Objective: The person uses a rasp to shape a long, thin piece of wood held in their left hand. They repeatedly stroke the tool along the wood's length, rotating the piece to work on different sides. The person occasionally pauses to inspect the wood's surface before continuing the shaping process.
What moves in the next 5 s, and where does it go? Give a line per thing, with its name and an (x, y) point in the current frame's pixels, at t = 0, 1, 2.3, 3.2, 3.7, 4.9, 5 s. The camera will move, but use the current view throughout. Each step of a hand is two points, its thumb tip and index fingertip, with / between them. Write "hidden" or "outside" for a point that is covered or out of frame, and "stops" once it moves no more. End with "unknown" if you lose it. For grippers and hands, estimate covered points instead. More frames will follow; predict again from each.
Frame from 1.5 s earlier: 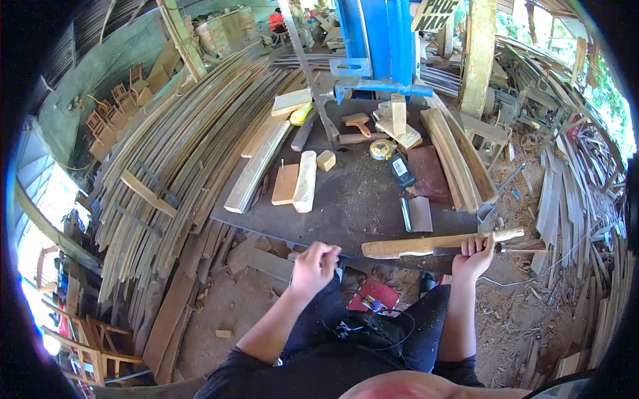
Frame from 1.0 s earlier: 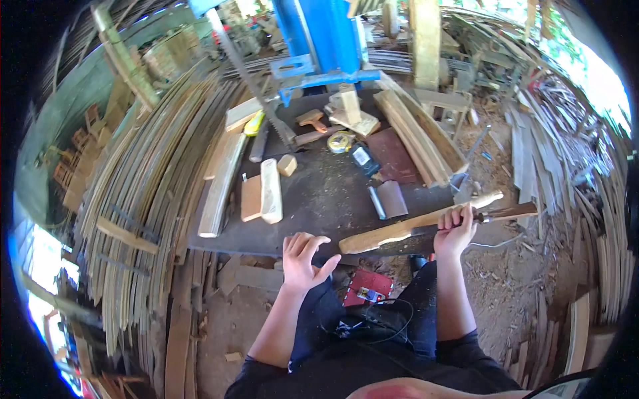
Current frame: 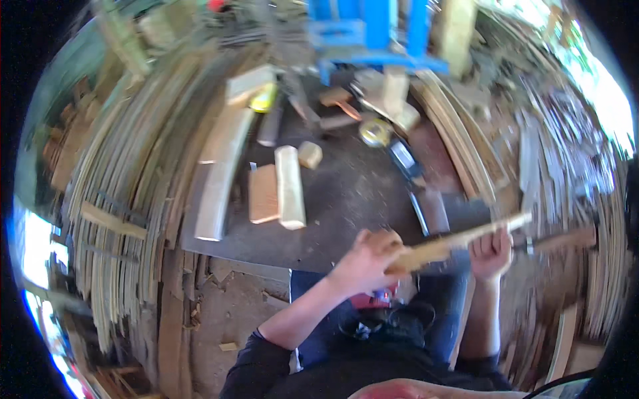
long thin shaped wood piece: (454, 241) (437, 242) (446, 237) (444, 239) (448, 237) (449, 228) (449, 228)
wooden-handled metal rasp: (521, 246) (514, 218) (522, 229) (503, 230) (506, 232) (506, 239) (506, 240)
left hand: (408, 278)/(406, 252) (390, 274)/(399, 252) (395, 278)/(395, 256) (381, 278)/(379, 261) (382, 274)/(381, 257) (369, 275)/(368, 255) (369, 275)/(368, 254)
right hand: (508, 229)/(498, 251) (505, 199)/(492, 221) (511, 210)/(499, 224) (497, 212)/(486, 235) (499, 212)/(488, 231) (502, 220)/(489, 237) (502, 220)/(489, 236)

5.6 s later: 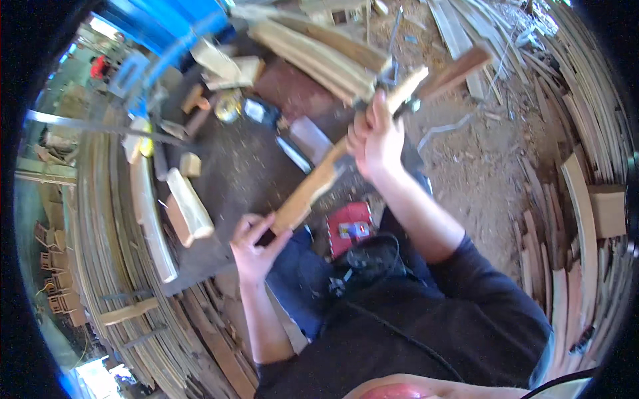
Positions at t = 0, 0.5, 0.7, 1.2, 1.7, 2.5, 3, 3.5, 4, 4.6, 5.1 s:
long thin shaped wood piece: (341, 151) (337, 159) (335, 160) (334, 161) (331, 163) (334, 168) (329, 167) (331, 164) (328, 170) (324, 176) (327, 166)
wooden-handled metal rasp: (404, 110) (418, 96) (397, 109) (402, 107) (391, 113) (355, 144) (356, 141) (398, 118) (363, 129) (352, 133) (380, 126)
left hand: (286, 235)/(274, 216) (289, 233)/(275, 213) (287, 235)/(273, 213) (289, 233)/(276, 212) (294, 230)/(279, 208) (300, 232)/(280, 209) (300, 232)/(278, 206) stops
right hand: (386, 92)/(381, 122) (393, 84)/(387, 115) (374, 93)/(369, 127) (382, 91)/(375, 124) (367, 99)/(362, 135) (334, 125)/(334, 164) (338, 124)/(336, 161) (373, 98)/(364, 133) (341, 114)/(335, 150) (332, 118)/(329, 155) (361, 105)/(357, 142)

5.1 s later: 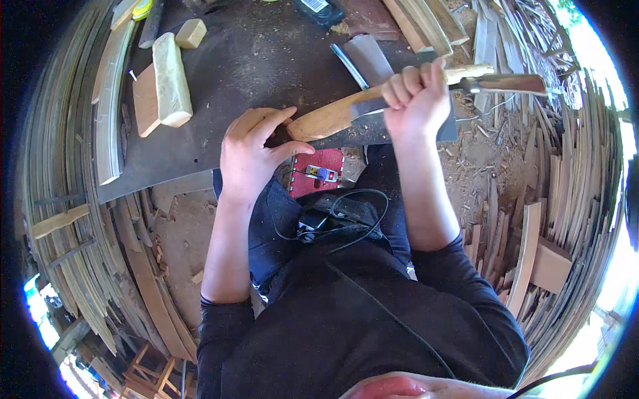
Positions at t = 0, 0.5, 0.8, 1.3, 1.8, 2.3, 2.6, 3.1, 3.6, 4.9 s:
long thin shaped wood piece: (374, 94) (381, 97) (380, 91) (375, 100) (385, 91) (399, 89) (409, 85) (413, 83) (412, 81) (388, 94)
wooden-handled metal rasp: (455, 87) (435, 88) (465, 86) (417, 91) (458, 80) (484, 96) (478, 108) (473, 110) (473, 108) (486, 115)
left hand: (309, 150)/(290, 112) (307, 147)/(291, 115) (302, 144)/(291, 115) (305, 145)/(288, 116) (300, 142)/(289, 114) (301, 145)/(292, 119) (304, 113)/(303, 122) (332, 92)/(332, 91) (326, 94)/(326, 95) (293, 105)/(280, 121)
right hand: (446, 59)/(424, 87) (424, 60)/(401, 94) (449, 61)/(426, 88) (408, 60)/(381, 95) (453, 56)/(436, 79) (483, 72)/(460, 90) (476, 81)/(455, 98) (473, 80)/(451, 99) (469, 77)/(450, 96) (482, 91)/(467, 106)

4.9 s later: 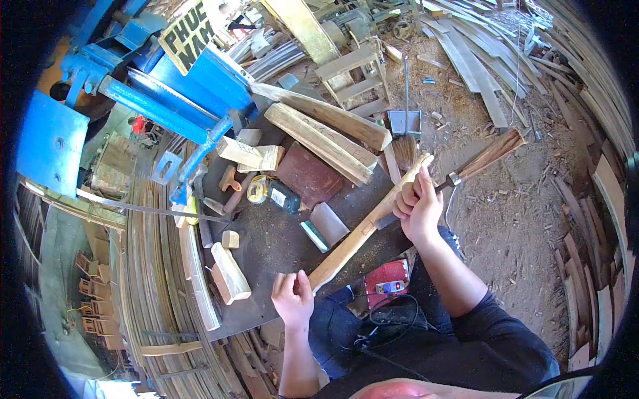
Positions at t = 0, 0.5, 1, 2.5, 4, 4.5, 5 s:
long thin shaped wood piece: (367, 225) (367, 225) (367, 225) (342, 247) (326, 255) (332, 250) (335, 247)
wooden-handled metal rasp: (444, 186) (443, 185) (443, 186) (412, 186) (276, 393) (273, 397) (264, 394)
left hand: (301, 273)/(300, 283) (301, 273)/(300, 282) (301, 274)/(300, 283) (291, 273)/(293, 263) (268, 242)/(267, 244) (263, 245)/(264, 251) (263, 245)/(264, 249)
right hand: (426, 168)/(421, 194) (425, 168)/(422, 195) (425, 169)/(421, 193) (390, 174)/(389, 204) (276, 395)/(271, 393) outside/(273, 387) (284, 395)/(268, 379)

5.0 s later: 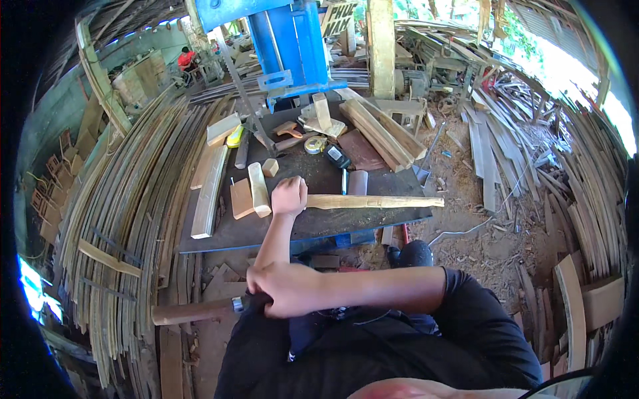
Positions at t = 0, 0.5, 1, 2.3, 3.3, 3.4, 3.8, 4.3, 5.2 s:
long thin shaped wood piece: (364, 201) (364, 200) (362, 200) (363, 198) (382, 188) (382, 188) (375, 197) (371, 210) (352, 222)
wooden-handled metal rasp: (248, 303) (252, 318) (273, 312) (277, 321) (469, 171) (476, 177) (477, 203) (469, 200) (468, 205)
left hand: (302, 181)/(299, 186) (302, 181)/(299, 186) (302, 182)/(298, 187) (291, 185)/(289, 189) (352, 180)/(350, 176) (370, 184)/(367, 177) (383, 206)/(378, 198) (379, 220)/(374, 211) (386, 223)/(383, 213)
right hand: (272, 309)/(260, 287) (276, 334)/(259, 316) (289, 338)/(277, 324) (279, 347)/(271, 342) (467, 165)/(459, 178) (473, 171)/(465, 182) (488, 185)/(480, 204) (469, 183)/(463, 203) (477, 187)/(472, 203)

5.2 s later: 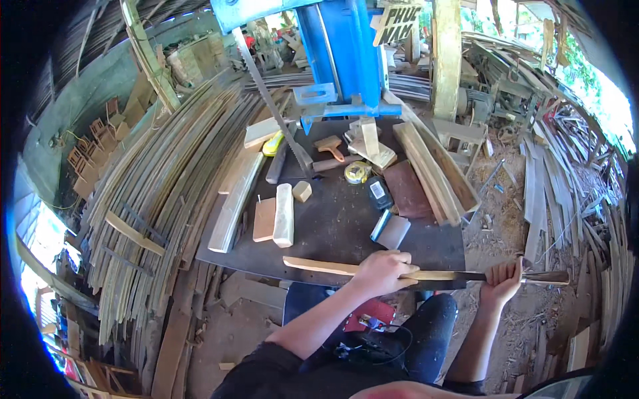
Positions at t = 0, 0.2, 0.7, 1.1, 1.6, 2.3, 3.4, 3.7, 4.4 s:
wooden-handled metal rasp: (509, 277) (515, 274) (499, 271) (496, 273) (521, 279) (512, 267) (522, 268) (525, 268) (528, 271)
right hand: (525, 258)/(514, 276) (526, 256)/(514, 273) (514, 251)/(501, 270) (504, 250)/(494, 268) (524, 258)/(516, 268) (525, 248)/(515, 267) (532, 247)/(520, 265) (534, 249)/(524, 264) (536, 253)/(523, 271)

